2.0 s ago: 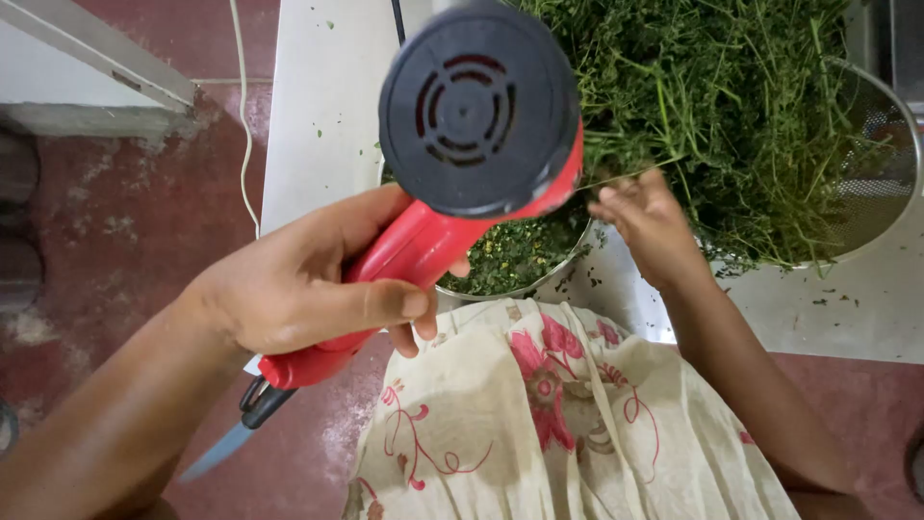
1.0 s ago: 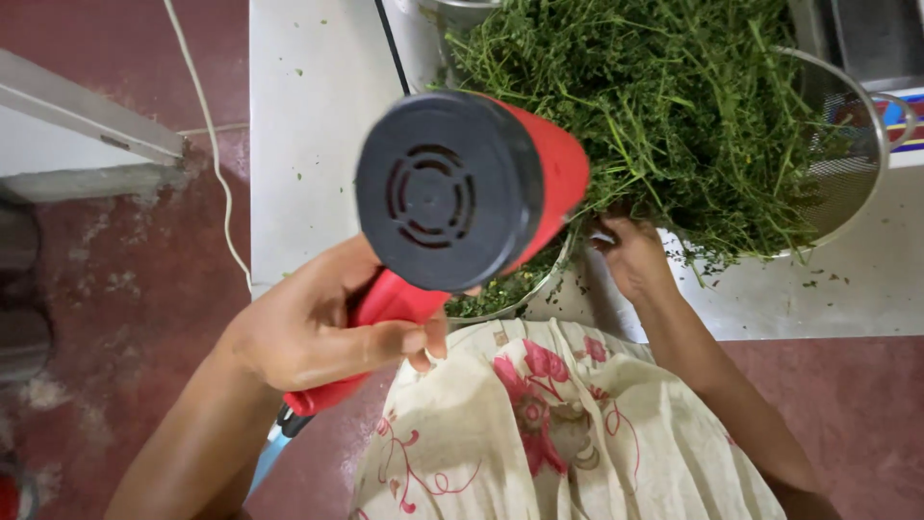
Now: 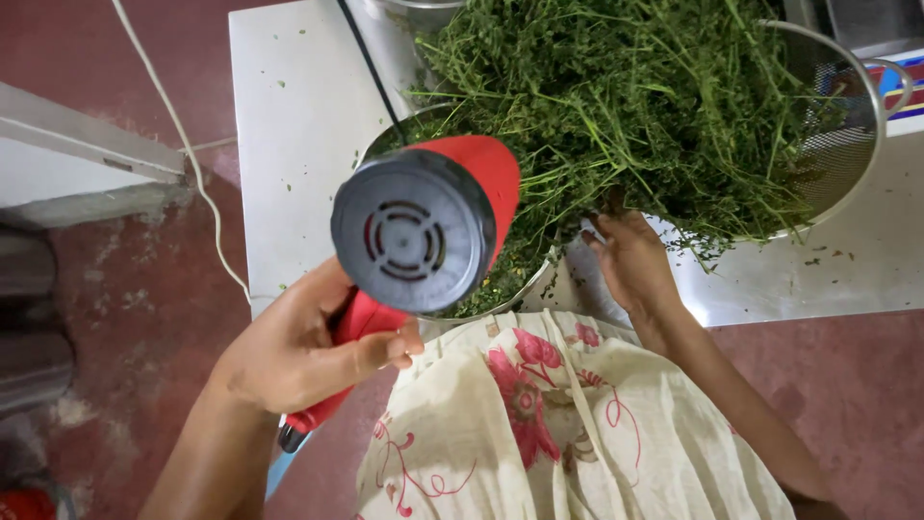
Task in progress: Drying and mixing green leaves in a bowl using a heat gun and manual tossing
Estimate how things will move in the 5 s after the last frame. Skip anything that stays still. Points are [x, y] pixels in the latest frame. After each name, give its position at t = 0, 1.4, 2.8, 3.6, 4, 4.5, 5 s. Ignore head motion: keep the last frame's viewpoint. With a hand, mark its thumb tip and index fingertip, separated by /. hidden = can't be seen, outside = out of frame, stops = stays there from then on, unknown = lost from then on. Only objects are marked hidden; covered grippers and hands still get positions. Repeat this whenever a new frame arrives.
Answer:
red and black heat gun: [416, 253] [343, 291] [325, 294] [299, 311] [351, 280] [382, 254] [374, 259]
bunch of leafy green stems: [628, 108] [605, 109] [603, 109] [599, 110] [579, 91] [603, 39] [588, 64]
left hand: [395, 344]/[411, 308] [344, 394]/[361, 366] [330, 376]/[353, 328] [285, 422]/[334, 368] [328, 377]/[379, 316] [358, 336]/[386, 307] [348, 345]/[386, 303]
right hand: [600, 218]/[619, 229] [561, 217]/[535, 193] [490, 278]/[497, 237] [552, 199]/[558, 168] [545, 225]/[549, 222] [564, 220]/[565, 215] [570, 219]/[567, 215]

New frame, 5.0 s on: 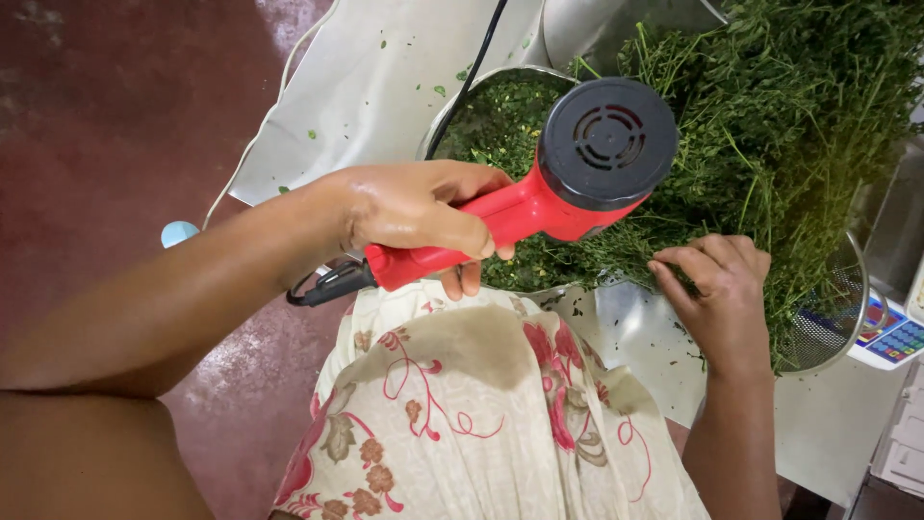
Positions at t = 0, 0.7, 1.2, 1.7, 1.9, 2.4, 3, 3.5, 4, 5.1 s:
red and black heat gun: [563, 188] [616, 184] [605, 183] [585, 186] [564, 186] [541, 177] [565, 146] [534, 143] [477, 139] [461, 144]
bunch of leafy green stems: [758, 152] [781, 161] [768, 164] [753, 169] [746, 164] [739, 163] [752, 162] [756, 166] [756, 153] [776, 156]
left hand: [487, 252]/[517, 234] [542, 249]/[576, 231] [532, 250]/[566, 235] [519, 248]/[547, 233] [501, 246]/[526, 228] [476, 244]/[516, 228] [526, 233]/[560, 193] [493, 248]/[527, 201] [463, 267]/[482, 254] [446, 282]/[453, 285]
right hand: [653, 263]/[655, 258] [655, 265]/[659, 261] [652, 266]/[658, 263] [653, 265]/[656, 263] [654, 266]/[658, 262] [653, 267]/[658, 259] [647, 271]/[662, 268] [601, 286]/[625, 236] [656, 188]/[660, 171] [611, 242]/[626, 172]

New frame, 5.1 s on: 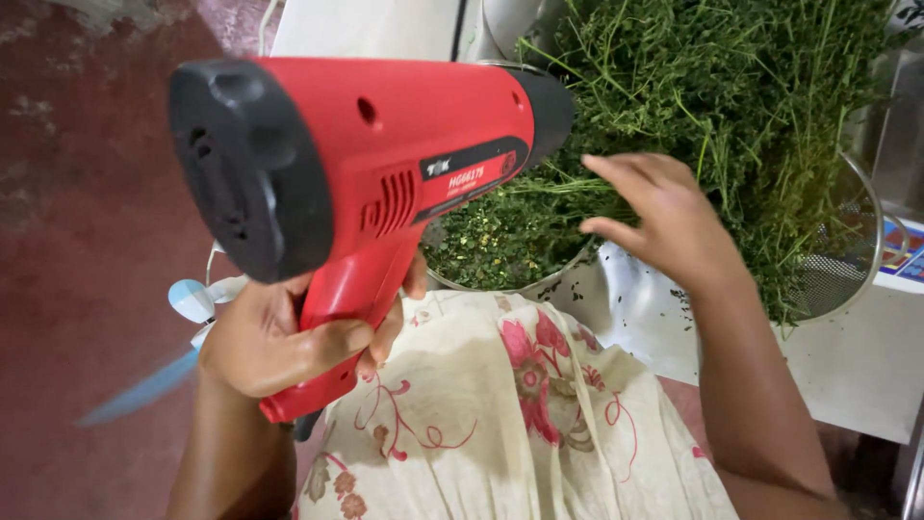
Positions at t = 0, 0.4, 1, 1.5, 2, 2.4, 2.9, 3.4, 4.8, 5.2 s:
red and black heat gun: [368, 188] [324, 177] [349, 190] [375, 174] [388, 177] [414, 202] [432, 241] [429, 265] [439, 263] [443, 261]
bunch of leafy green stems: [715, 123] [715, 123] [707, 121] [707, 123] [707, 122] [702, 151] stops
left hand: [374, 327]/[393, 323] [333, 345]/[385, 306] [346, 346]/[399, 311] [372, 327]/[421, 295] [385, 324]/[420, 307] [410, 328]/[410, 339] [409, 347]/[416, 354] [426, 361]/[448, 337] [438, 361]/[459, 319] [442, 362]/[469, 315]
right hand: [585, 230]/[586, 156] [590, 272]/[612, 255] [661, 219]/[655, 226] [646, 199]/[611, 196] [584, 191]/[563, 196] [562, 204]/[546, 199] [600, 235]/[589, 228] [591, 249]/[579, 235] [600, 265]/[589, 241] [601, 264]/[591, 238]

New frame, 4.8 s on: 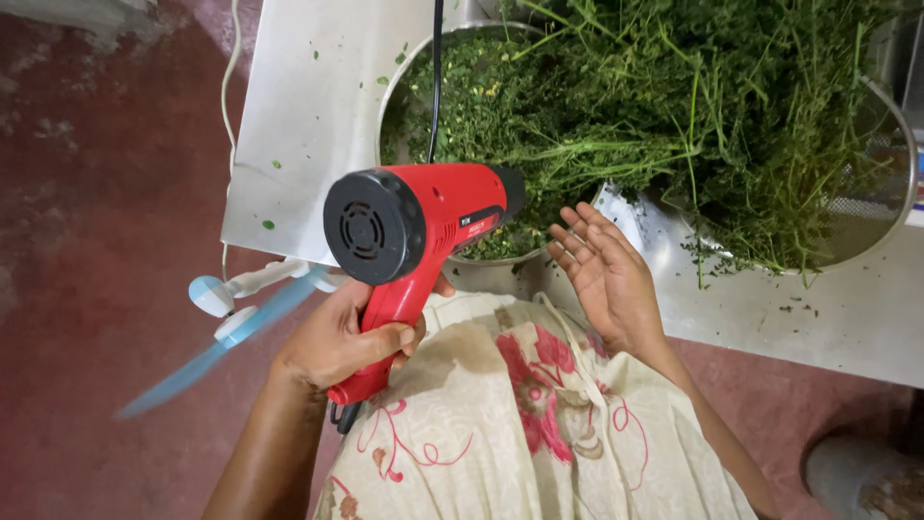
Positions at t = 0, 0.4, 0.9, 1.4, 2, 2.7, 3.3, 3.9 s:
red and black heat gun: [411, 238] [413, 235] [413, 241] [433, 236] [472, 207] [474, 213] [477, 212] [378, 236]
left hand: [418, 336]/[438, 292] [420, 336]/[444, 288] [417, 337]/[438, 291] [438, 335]/[462, 304] [467, 312]/[503, 281] [467, 322]/[500, 287] [471, 319]/[498, 285] [396, 336]/[412, 294]
right hand: [590, 230]/[579, 207] [591, 229]/[581, 204] [601, 216]/[587, 253] [585, 231]/[583, 275] [597, 234]/[597, 277] [591, 235]/[589, 277] [609, 235]/[602, 275] [622, 145]/[609, 145]

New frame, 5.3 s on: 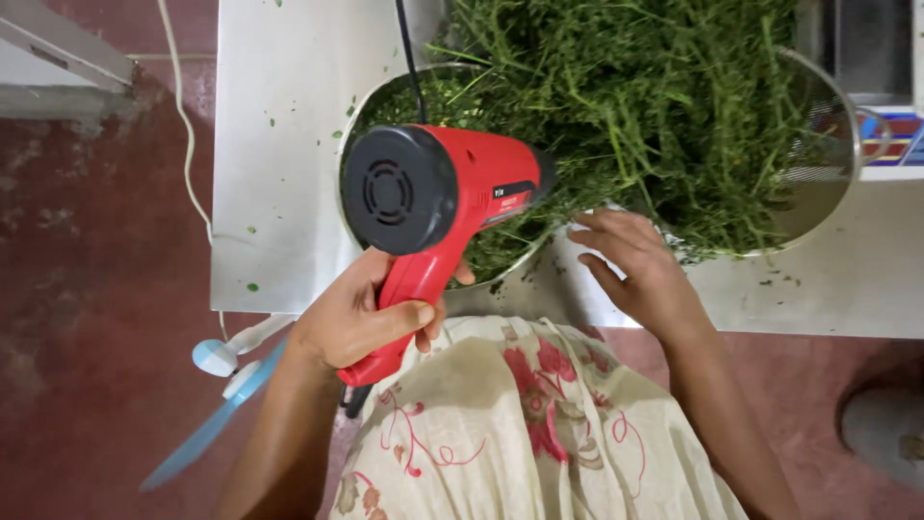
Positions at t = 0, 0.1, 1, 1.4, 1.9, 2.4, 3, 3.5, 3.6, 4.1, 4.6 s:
red and black heat gun: [433, 209] [442, 210] [470, 245] [559, 236] [505, 209] [477, 228] [520, 185] [546, 176] [560, 176] [491, 137] [474, 150]
left hand: [435, 309]/[461, 261] [445, 316]/[464, 252] [527, 338]/[520, 253] [593, 343]/[590, 260] [558, 303]/[539, 215] [524, 324]/[512, 252] [551, 310]/[576, 267] [579, 302]/[590, 241] [591, 306]/[602, 239] [553, 259]/[532, 176] [529, 259]/[515, 205]
right hand: [576, 256]/[569, 239] [614, 243]/[606, 224] [658, 150]/[678, 131] [671, 150]/[689, 139] [656, 172]/[686, 124] [623, 102]/[630, 49] [669, 151]/[766, 38] [657, 161]/[736, 67] [659, 159]/[737, 67] [670, 151]/[735, 65] [706, 114]/[734, 36]

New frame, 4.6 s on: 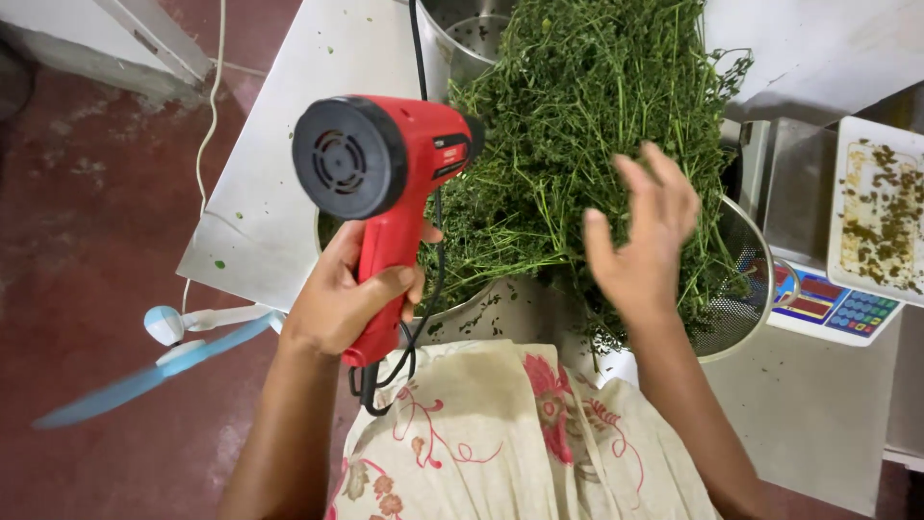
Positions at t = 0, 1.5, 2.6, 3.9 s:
red and black heat gun: [387, 176] [433, 231] [461, 230] [462, 233]
bunch of leafy green stems: [599, 152] [607, 145] [618, 146] [619, 149]
left hand: [410, 273]/[414, 229] [428, 327]/[452, 303] [459, 326]/[480, 287] [457, 328]/[483, 296]
right hand: [596, 209]/[620, 157] [683, 143]/[701, 132] [690, 132]/[708, 130] [683, 137]/[706, 130]

